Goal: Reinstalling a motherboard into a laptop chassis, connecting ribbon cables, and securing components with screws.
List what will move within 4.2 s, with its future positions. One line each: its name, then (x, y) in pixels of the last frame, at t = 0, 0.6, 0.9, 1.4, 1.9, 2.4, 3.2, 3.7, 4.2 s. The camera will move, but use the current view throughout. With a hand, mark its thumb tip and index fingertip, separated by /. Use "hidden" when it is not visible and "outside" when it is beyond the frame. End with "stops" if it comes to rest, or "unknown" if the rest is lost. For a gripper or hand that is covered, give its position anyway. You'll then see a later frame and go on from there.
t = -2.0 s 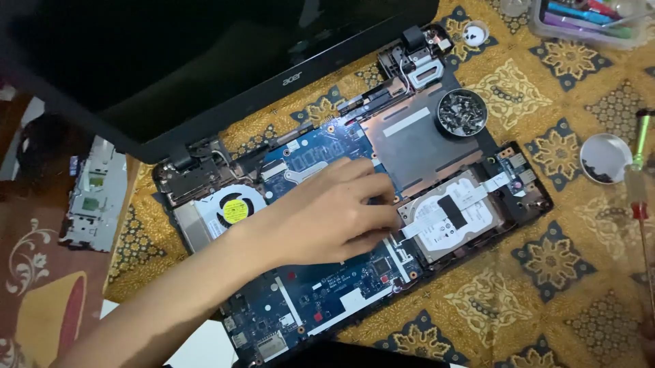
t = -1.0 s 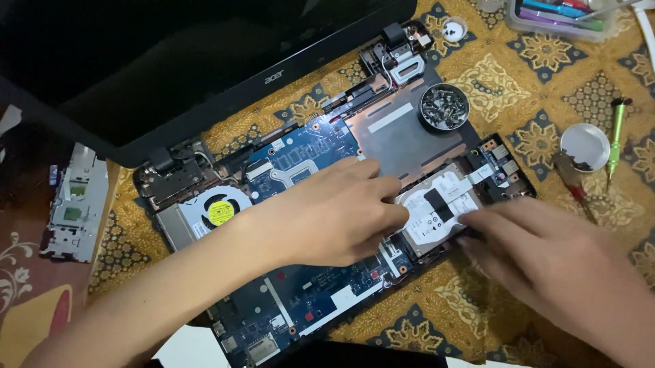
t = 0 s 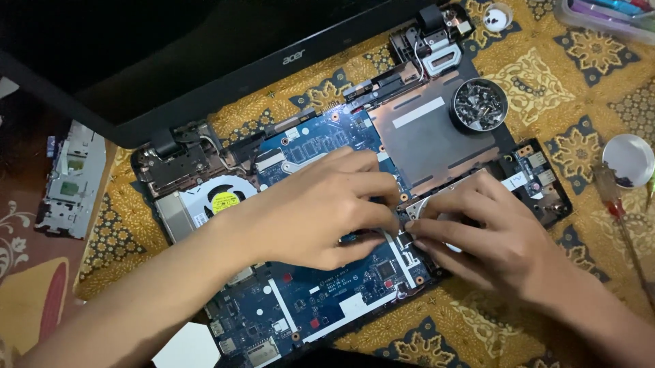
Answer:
white ribbon cable with black tape: (496, 190) (508, 184) (506, 184) (505, 182) (508, 183) (466, 200) (483, 225) (534, 231) (576, 177)
left hand: (383, 245)/(389, 233) (383, 246)/(389, 240) (381, 244)/(389, 242) (386, 246)/(387, 241) (379, 245)/(387, 238) (379, 242)/(408, 228) (375, 240)/(410, 228) (376, 239)/(408, 228) (378, 243)/(399, 222)
right hand: (416, 246)/(412, 222) (413, 247)/(411, 226) (415, 244)/(414, 222) (420, 245)/(417, 220) (426, 239)/(423, 217) (429, 237)/(435, 223) (511, 231)/(526, 237) (572, 238)/(576, 262) outside/(616, 208)

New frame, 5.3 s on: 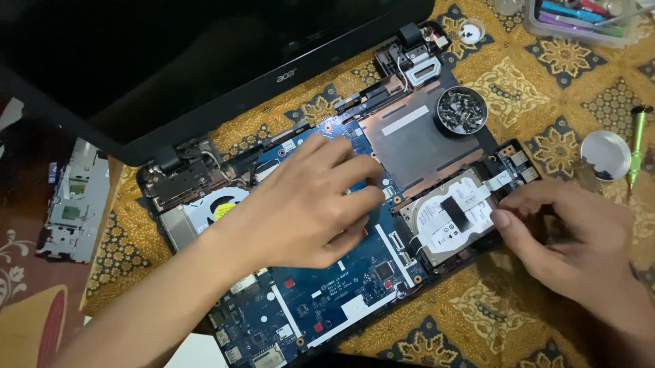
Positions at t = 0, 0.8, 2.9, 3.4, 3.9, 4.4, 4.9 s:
left hand: (364, 217)/(368, 201) (380, 246)/(398, 216) (169, 232)/(184, 209) (200, 272)/(215, 256) (221, 294)/(230, 280) (194, 269)/(208, 258) (199, 274)/(197, 232)
right hand: (498, 214)/(507, 210) (435, 269)/(521, 194) (399, 191)/(410, 157) unknown

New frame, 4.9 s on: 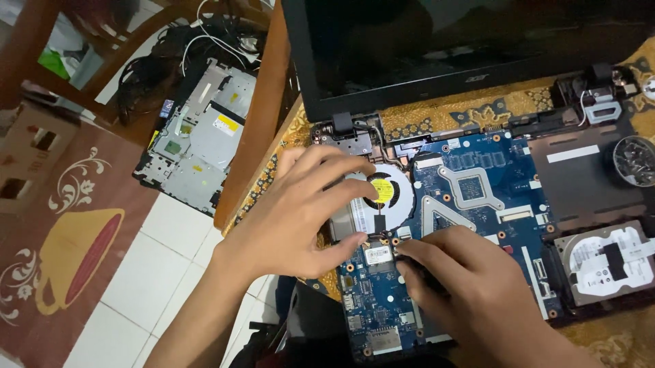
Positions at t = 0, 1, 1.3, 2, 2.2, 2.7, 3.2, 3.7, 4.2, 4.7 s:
left hand: (367, 238)/(371, 199) (372, 251)/(358, 229) (356, 243)/(347, 224) (367, 236)/(372, 239) (362, 239)/(369, 240) (375, 236)/(375, 241) (368, 231)/(365, 241) (379, 250)/(385, 244) (388, 258)/(386, 240) (394, 253)/(388, 242)
right hand: (404, 270)/(400, 246) (419, 264)/(419, 259) (416, 263)/(417, 257) (417, 263)/(415, 255) (419, 261)/(417, 258) (414, 264)/(416, 253) stops

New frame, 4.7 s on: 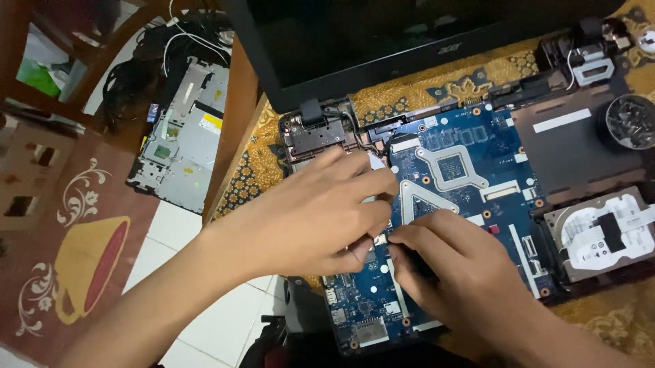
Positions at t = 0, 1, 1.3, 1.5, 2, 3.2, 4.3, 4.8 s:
thin antenna wires with black tape: hidden hidden hidden hidden hidden (365, 224) (358, 212) (358, 212)
left hand: (370, 241)/(365, 230) (375, 233)/(372, 230) (374, 232)/(374, 228) (381, 240)/(382, 232) (378, 237)/(376, 231) (352, 245)/(360, 237) (349, 192)/(357, 184) (356, 135)/(374, 123)
right hand: (393, 254)/(391, 241) (392, 252)/(391, 239) (392, 252)/(390, 239) (392, 254)/(388, 237) (392, 253)/(389, 238) outside (458, 354)/(439, 290) (499, 236)/(491, 190)

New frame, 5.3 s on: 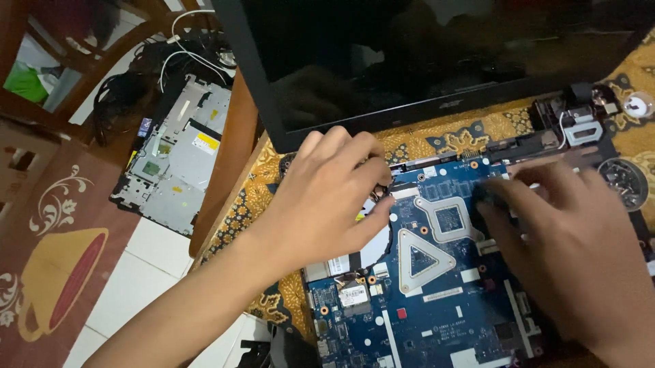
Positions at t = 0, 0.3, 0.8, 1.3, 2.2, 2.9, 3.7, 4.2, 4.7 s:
black display cable: (387, 185) (389, 189) (387, 188) (394, 189) (388, 186) (389, 186) (353, 202) (383, 202) (417, 185)
left hand: (394, 201)/(383, 181) (391, 196)/(384, 190) (390, 195)/(391, 178) (394, 194)/(394, 183) (393, 192)/(387, 185) (392, 192)/(388, 181) (353, 214)/(379, 202) (360, 194)/(377, 194) (421, 193)/(421, 175)
right hand: (481, 217)/(490, 180) (421, 185)/(418, 174) (419, 191)/(420, 188) (425, 193)/(420, 184) (418, 190)/(421, 180) (417, 189)/(424, 182) (513, 189)/(511, 170) (594, 268)/(594, 229) outside

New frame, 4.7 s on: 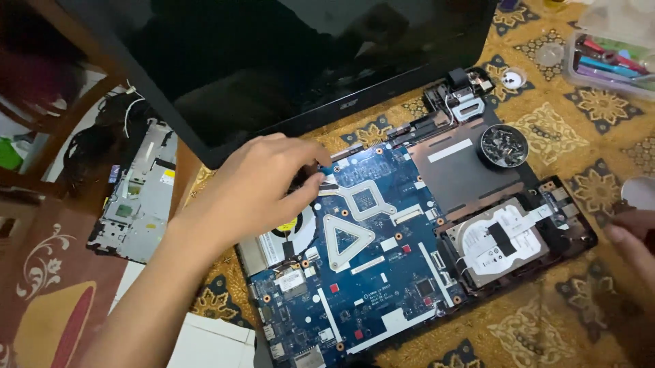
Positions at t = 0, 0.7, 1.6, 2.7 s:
left hand: (325, 179)/(330, 166) (331, 162)/(329, 164) (336, 169)/(333, 165) (342, 179)/(339, 177)
right hand: (606, 287)/(615, 227) (633, 225)/(616, 234) (628, 218)/(628, 218) (590, 273)/(615, 272)

